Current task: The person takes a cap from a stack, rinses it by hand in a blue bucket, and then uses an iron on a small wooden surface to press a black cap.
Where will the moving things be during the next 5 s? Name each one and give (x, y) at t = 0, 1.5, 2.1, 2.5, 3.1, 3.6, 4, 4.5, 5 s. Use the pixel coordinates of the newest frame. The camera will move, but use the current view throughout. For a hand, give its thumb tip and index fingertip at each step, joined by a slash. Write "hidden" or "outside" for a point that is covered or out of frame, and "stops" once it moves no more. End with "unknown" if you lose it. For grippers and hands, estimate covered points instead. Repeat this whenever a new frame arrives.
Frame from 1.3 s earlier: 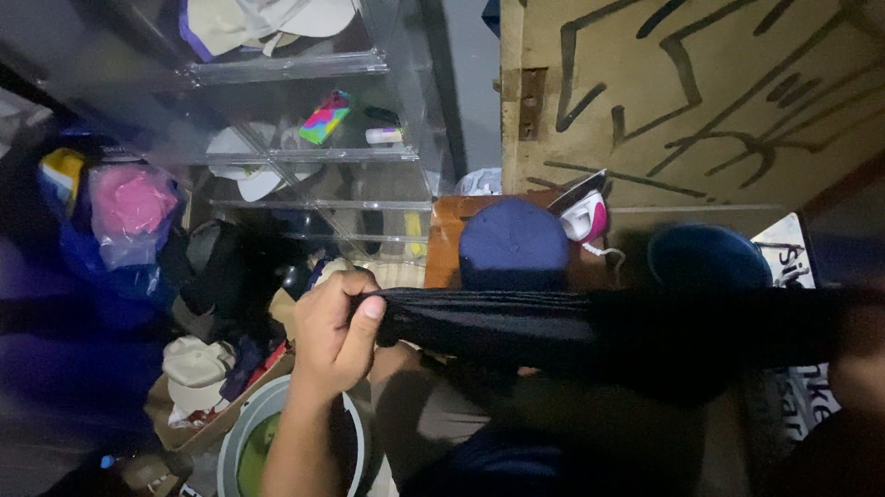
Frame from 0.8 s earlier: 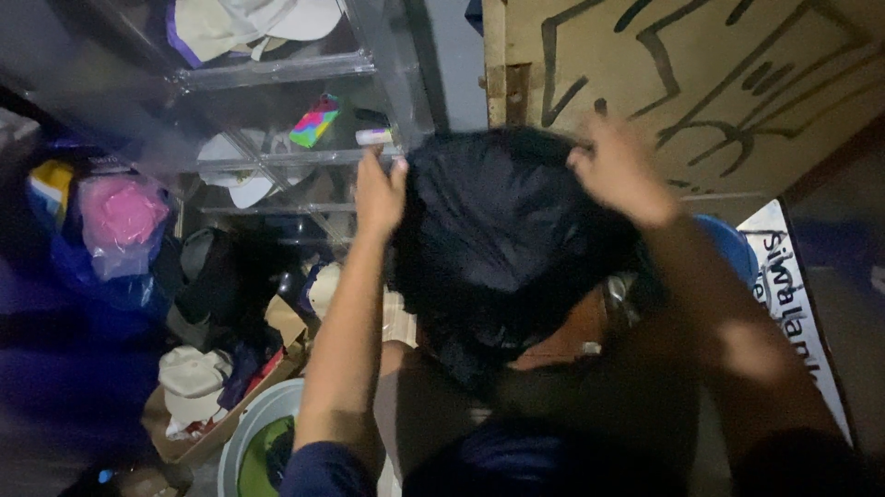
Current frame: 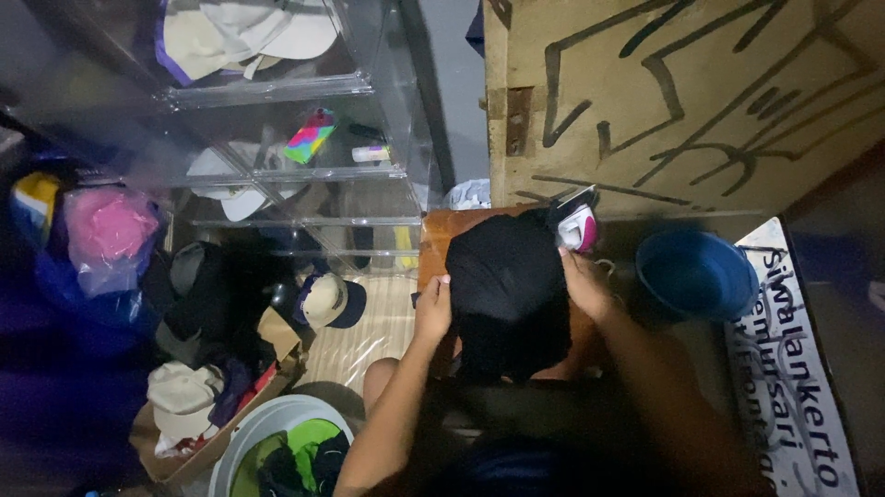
black cloth: (507, 293) (520, 295) (509, 302) (503, 308) (505, 314) (503, 318) (504, 314) stops
white and pink iron: (575, 224) (577, 221) (588, 220) (547, 300) (532, 277) (529, 288) (518, 338) (495, 277) (495, 296)
left hand: (444, 276)/(449, 285) (525, 279)/(500, 239) (518, 281)/(483, 232) (494, 268)/(469, 234) stops
right hand: (568, 245)/(558, 256) (575, 242)/(590, 223) (614, 214)/(628, 197) (583, 257)/(592, 256) (548, 224)/(551, 208) (554, 229)/(550, 208) (567, 265)/(571, 261) (536, 218)/(548, 227) (550, 242)/(553, 244)

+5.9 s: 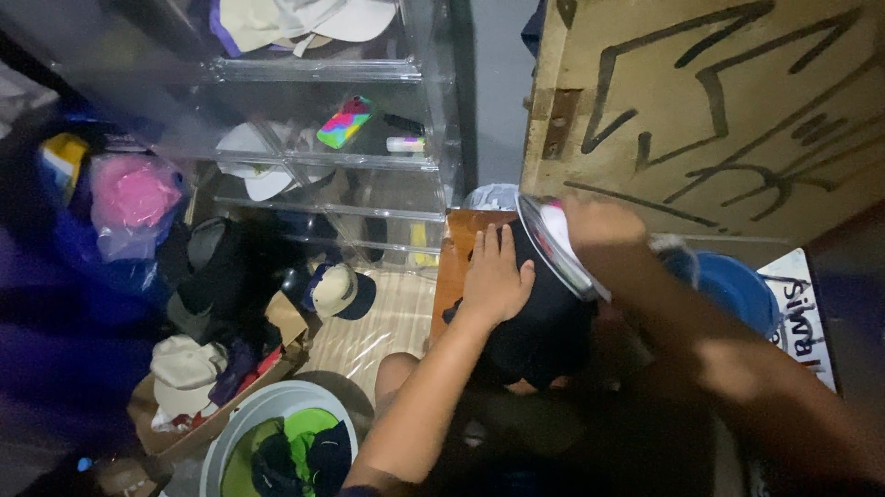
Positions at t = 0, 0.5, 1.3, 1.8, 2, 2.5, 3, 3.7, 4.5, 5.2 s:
white and pink iron: (560, 246) (592, 296) (582, 286) (564, 238) (570, 249) (577, 267) (582, 288) (558, 247) (577, 237) (609, 290)
left hand: (530, 262)/(505, 230) (530, 263)/(505, 231) (530, 265)/(505, 230) (529, 264)/(504, 230) (529, 265)/(504, 231) (531, 264)/(506, 229) (529, 264)/(505, 231) (530, 265)/(505, 231) (529, 263)/(504, 228) (534, 266)/(525, 235)
right hand: (572, 227)/(582, 220) (603, 271)/(610, 272) (598, 257)/(597, 265) (579, 203)/(588, 207) (586, 221)/(591, 219) (594, 239)/(597, 247) (597, 266)/(601, 268) (574, 218)/(578, 218) (600, 203)/(607, 217) (624, 260)/(621, 275)

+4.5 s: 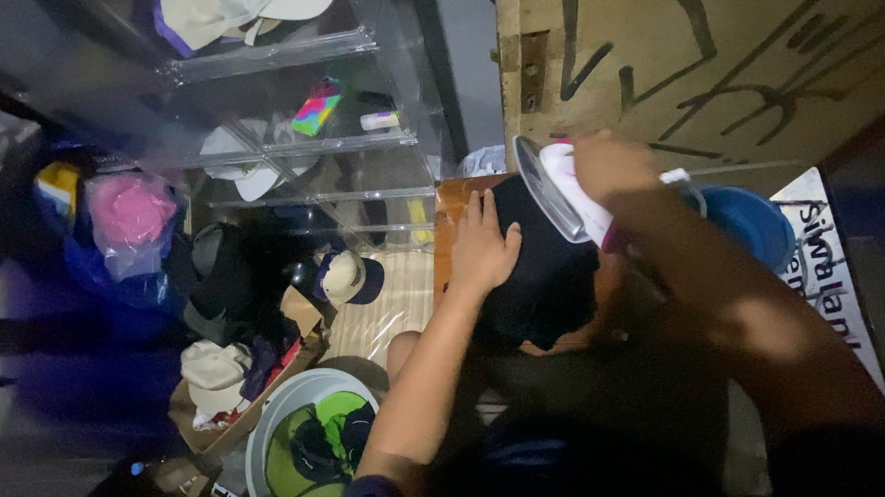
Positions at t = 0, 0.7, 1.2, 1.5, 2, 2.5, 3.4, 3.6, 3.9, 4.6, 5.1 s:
white and pink iron: (564, 193) (596, 244) (562, 209) (562, 208) (569, 225) (577, 236) (571, 228) (577, 229) (534, 199) (575, 234) (566, 211)
left hand: (515, 227)/(487, 194) (521, 229)/(509, 198) (568, 264)/(507, 202) (564, 283)/(505, 205) stops
right hand: (583, 155)/(593, 168) (607, 211)/(607, 226) (576, 186)/(582, 173) (572, 186)/(577, 171) (582, 199)/(589, 194) (569, 204)/(570, 188) (569, 196)/(577, 191) (584, 207)/(595, 203) (537, 172)/(548, 170) (590, 215)/(596, 211) (581, 191)/(586, 183)

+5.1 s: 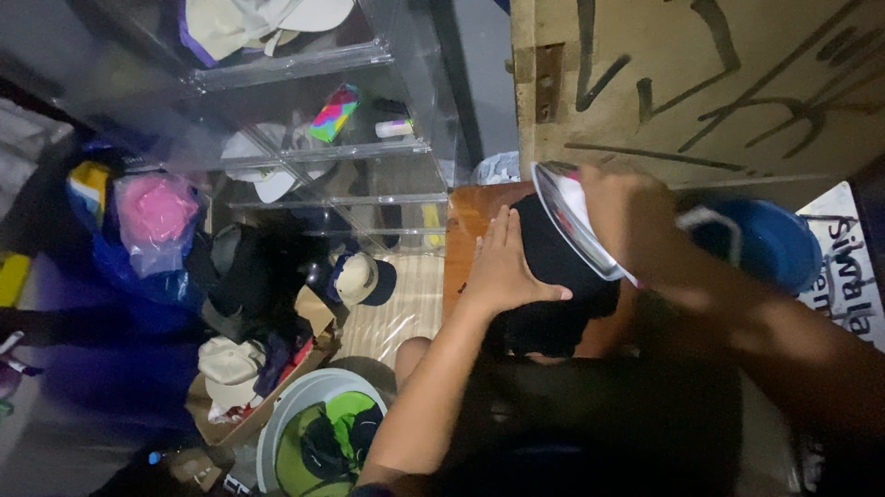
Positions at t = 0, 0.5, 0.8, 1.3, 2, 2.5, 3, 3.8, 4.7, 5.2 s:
white and pink iron: (577, 221) (595, 242) (576, 204) (651, 316) (630, 331) (640, 295) (635, 291) (623, 325) (644, 310) (645, 318)
left hand: (572, 298)/(515, 212) (570, 299)/(517, 212) (572, 300)/(515, 212) (573, 265)/(519, 200) (563, 210)/(530, 177) (520, 232)/(476, 205) (534, 244)/(510, 198) (531, 237)/(504, 197) (525, 273)/(495, 230) (512, 275)/(485, 234)
right hand: (592, 200)/(598, 192) (615, 221)/(619, 214) (594, 171)/(603, 166) (674, 298)/(680, 285) (642, 313)/(649, 315) (657, 296)/(663, 277) (646, 277)/(651, 269) (643, 323)/(652, 299) (653, 294)/(646, 263) (664, 304)/(661, 277)

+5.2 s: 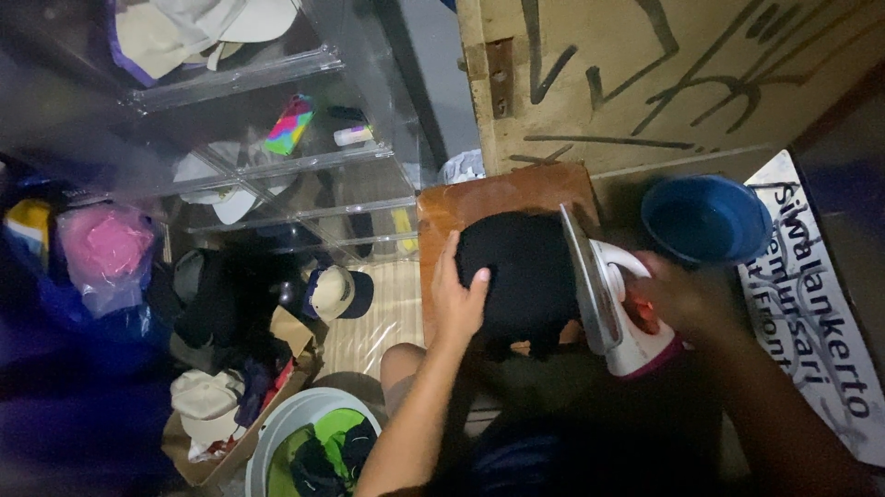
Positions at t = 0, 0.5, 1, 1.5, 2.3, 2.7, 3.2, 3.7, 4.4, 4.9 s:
black cloth: (517, 280) (512, 275) (508, 275) (514, 281) (523, 278) (492, 273) (503, 261) (512, 268) (521, 257) (448, 354)
white and pink iron: (617, 297) (614, 289) (613, 308) (581, 332) (604, 286) (610, 157) (550, 162) (551, 170) stops
left hand: (484, 270)/(455, 232) (475, 293)/(449, 252) (477, 289)/(439, 253) (530, 321)/(477, 238) (504, 318)/(470, 238) (421, 290)/(390, 264) (458, 253)/(440, 223) (452, 205)/(444, 214) (417, 220)/(419, 219) (431, 327)/(419, 315)
right hand: (632, 282)/(628, 256) (625, 285)/(623, 262) (628, 290)/(627, 263) (589, 269)/(589, 258) (656, 251)/(662, 239) (623, 176)/(640, 169) (565, 190)/(573, 187) (567, 226)/(566, 223) (608, 226)/(606, 207) (572, 401)/(550, 363)

